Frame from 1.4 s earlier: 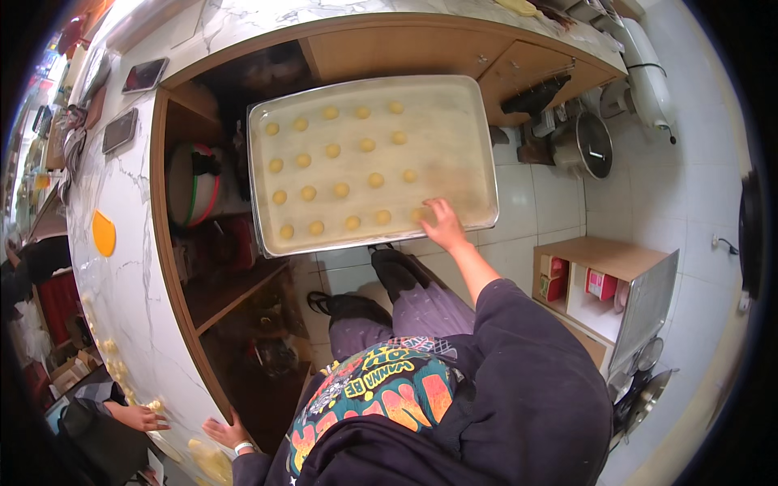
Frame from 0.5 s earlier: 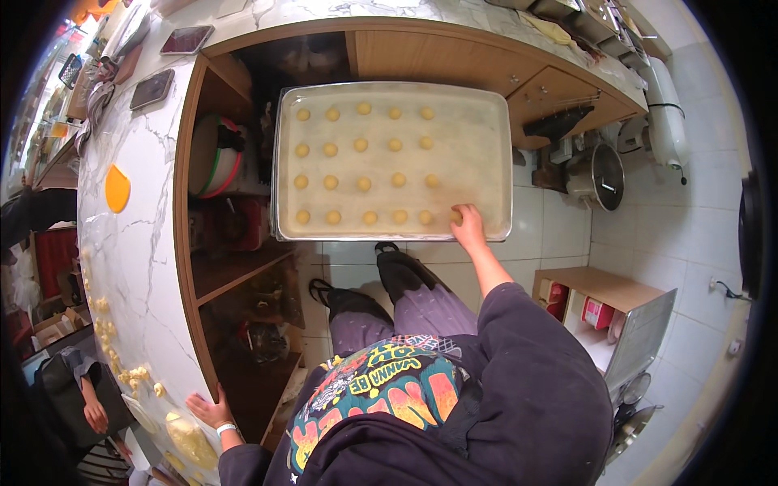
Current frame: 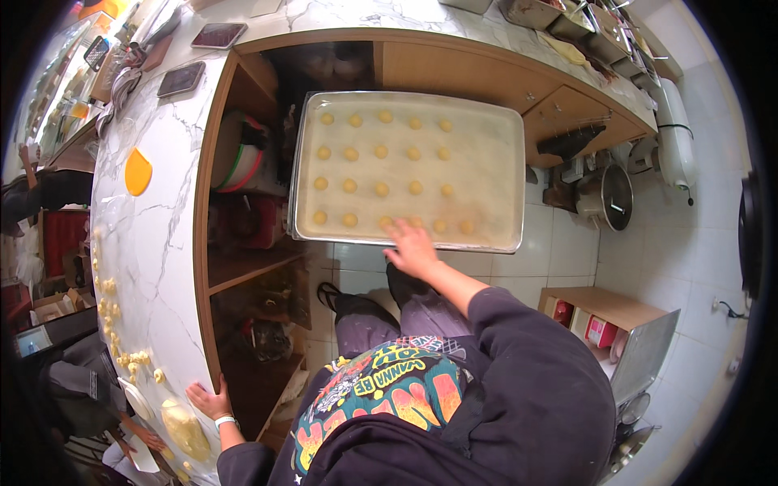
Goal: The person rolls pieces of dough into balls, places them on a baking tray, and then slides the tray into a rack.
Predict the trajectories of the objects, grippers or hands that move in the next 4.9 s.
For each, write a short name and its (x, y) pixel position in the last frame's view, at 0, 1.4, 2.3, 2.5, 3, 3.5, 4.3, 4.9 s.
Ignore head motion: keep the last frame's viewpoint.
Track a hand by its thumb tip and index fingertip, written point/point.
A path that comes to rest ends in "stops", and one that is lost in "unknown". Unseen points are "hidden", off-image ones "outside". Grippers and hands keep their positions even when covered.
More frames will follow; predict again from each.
left hand: (219, 376)/(195, 384) (220, 377)/(205, 392) (221, 387)/(199, 397) (222, 391)/(195, 397) (222, 392)/(193, 398) (219, 385)/(194, 392) stops
right hand: (387, 252)/(384, 223) (415, 194)/(417, 175) (409, 155)/(415, 139) (414, 133)/(421, 117) (414, 173)/(418, 163) (408, 238)/(407, 221) (442, 200)/(449, 181) (438, 167)/(444, 148)

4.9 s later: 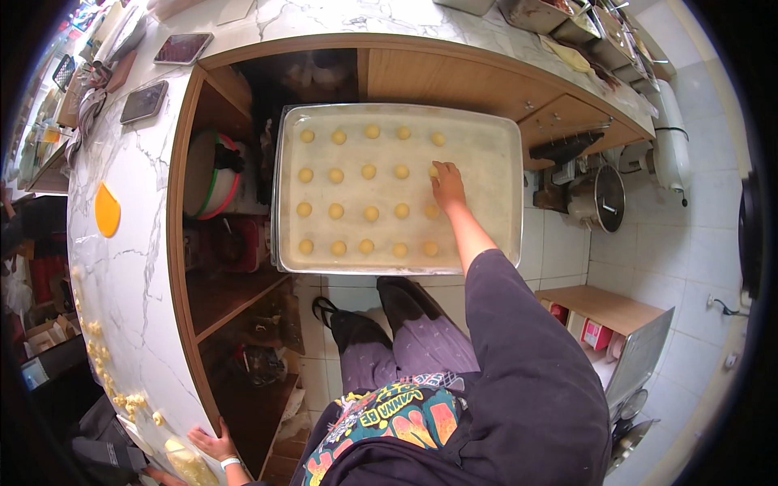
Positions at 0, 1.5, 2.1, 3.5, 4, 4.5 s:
dough ball: hidden hidden hidden (155, 404) (215, 385) (167, 356)
left hand: (217, 420)/(193, 428) (220, 416)/(201, 426) (229, 420)/(206, 427) (267, 433)/(240, 437) (259, 430)/(232, 434) (264, 431)/(231, 432)
right hand: (429, 182)/(434, 161) (453, 247)/(456, 229) (190, 316)/(176, 303) (163, 403)/(153, 406) (227, 395)/(219, 393) (169, 366)/(162, 363)

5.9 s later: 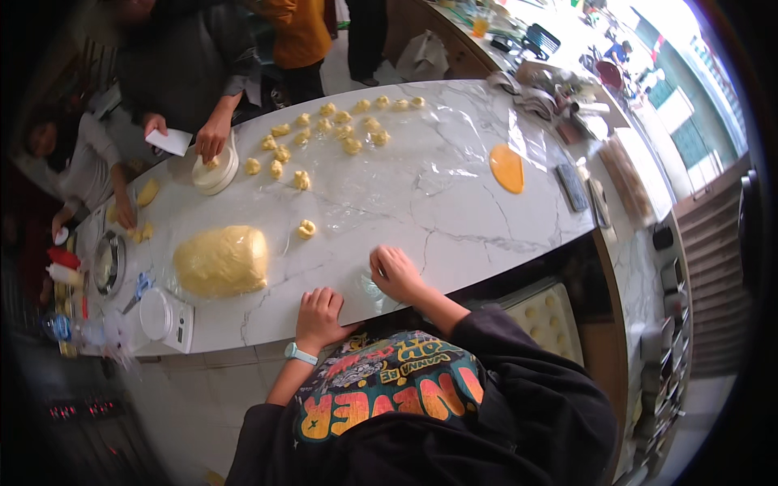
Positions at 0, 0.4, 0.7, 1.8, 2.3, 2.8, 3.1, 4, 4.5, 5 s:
dough ball: (385, 266) (394, 260) (427, 266) (505, 417) hidden hidden hidden hidden hidden hidden
dough ball: hidden hidden hidden hidden hidden hidden (306, 129) (261, 43) (425, 255) (433, 271)
dough ball: hidden hidden hidden hidden hidden hidden (304, 145) (278, 64) (379, 278) (360, 298)
left hand: (363, 325)/(341, 305) (358, 327)/(337, 310) (353, 323)/(333, 307) (288, 260)/(267, 229) (346, 317)/(317, 310) (334, 154)/(324, 158) (310, 134)/(297, 120) (281, 60)/(265, 42) (377, 282)/(369, 230) (365, 310)/(363, 291)
right hand: (382, 261)/(384, 257) (385, 259)/(391, 248) (402, 272)/(414, 244) (493, 418)/(504, 419) (484, 245)/(490, 237) (387, 252)/(383, 241) (386, 255)/(385, 244) (397, 235)/(400, 225) (416, 261)/(424, 254) (418, 271)/(420, 265)

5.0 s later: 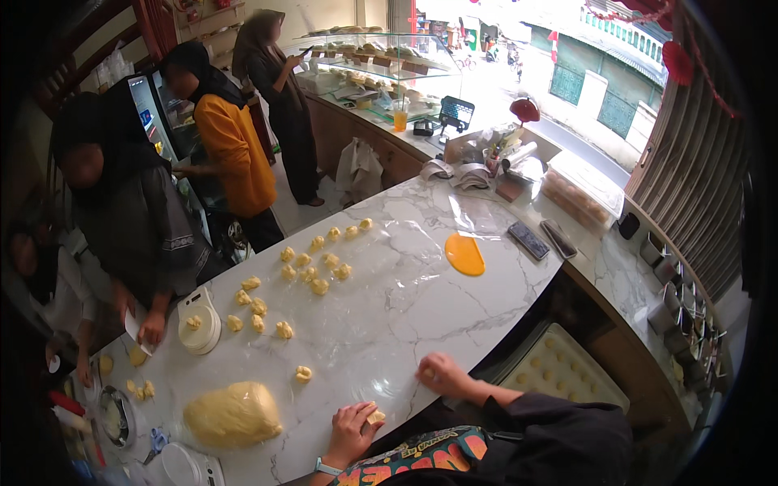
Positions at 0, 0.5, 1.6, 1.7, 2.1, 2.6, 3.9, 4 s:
dough ball: (430, 371) (428, 342) (426, 365) (443, 355) (440, 360) (451, 338) (522, 426) (530, 432)
left hand: (382, 423)/(374, 409) (381, 416)/(365, 399) (368, 444)/(356, 408) (366, 447)/(354, 410) (366, 445)/(351, 407) (364, 446)/(346, 412) (319, 427)/(299, 396) (314, 427)/(294, 396)
right hand: (417, 375)/(417, 370) (414, 348)/(415, 339) (415, 371)/(417, 364) (433, 363)/(436, 356) (423, 359)/(423, 353) (438, 340)/(439, 336) (526, 423)/(521, 419) (534, 428)/(531, 424)

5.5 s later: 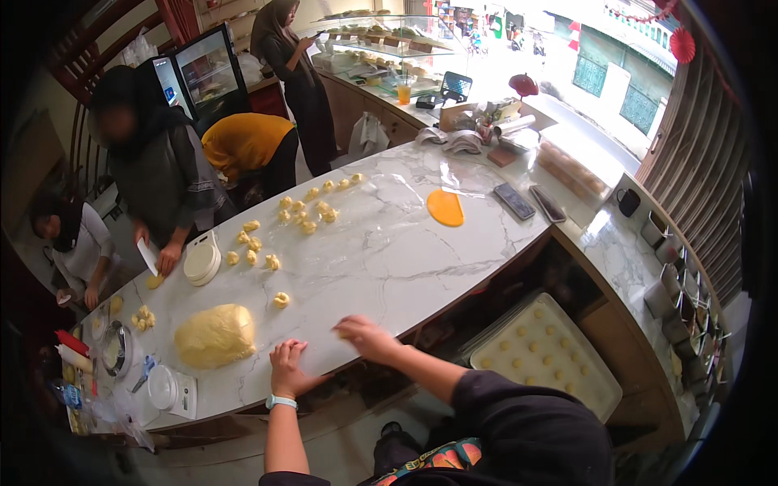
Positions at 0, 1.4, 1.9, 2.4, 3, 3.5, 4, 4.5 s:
dough ball: (348, 330) (397, 272) (371, 275) (375, 302) (399, 301) (394, 295) (549, 431) (566, 441)
left hand: (327, 376)/(304, 347) (329, 378)/(307, 346) (326, 379)/(305, 346) (324, 378)/(302, 347) (327, 379)/(304, 347) (317, 374)/(299, 343) (272, 353)/(257, 323) (275, 358)/(260, 328)
right hand: (344, 338)/(338, 327) (386, 280)/(388, 275) (368, 283)/(367, 278) (379, 304)/(373, 293) (392, 301)/(389, 289) (390, 307)/(388, 278) (537, 427)/(540, 425) (556, 436)/(566, 433)

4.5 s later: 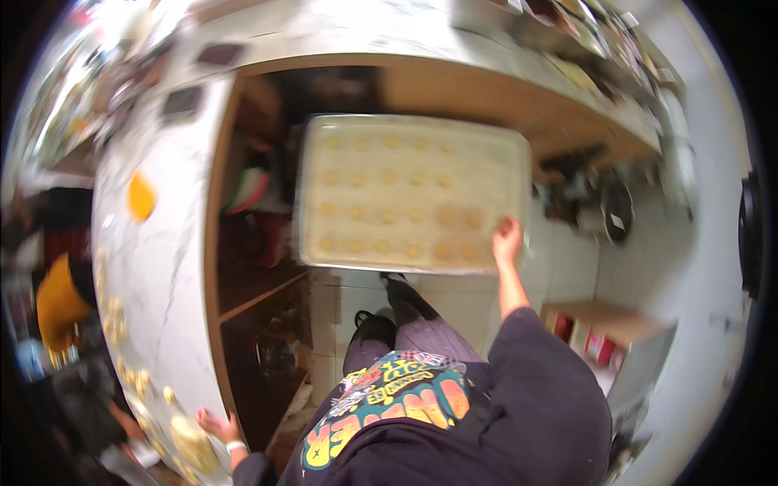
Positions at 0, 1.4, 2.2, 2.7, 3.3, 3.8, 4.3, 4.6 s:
small dab of yellow butter: hidden hidden hidden hidden hidden (293, 376) (185, 339) (191, 340)
left hand: (231, 413)/(202, 413) (255, 440)/(240, 458) (253, 472)/(240, 480) (251, 472)/(241, 478) (258, 464)/(251, 467) (247, 458)/(254, 459) (231, 446)/(237, 457) (230, 446)/(235, 455)
right hand: (487, 224)/(495, 213) (298, 306)/(295, 304) (279, 287)/(276, 285) (278, 289)/(276, 288) (267, 312)/(261, 307) (291, 363)/(289, 370) (207, 341)/(188, 337) (217, 346)/(215, 339)

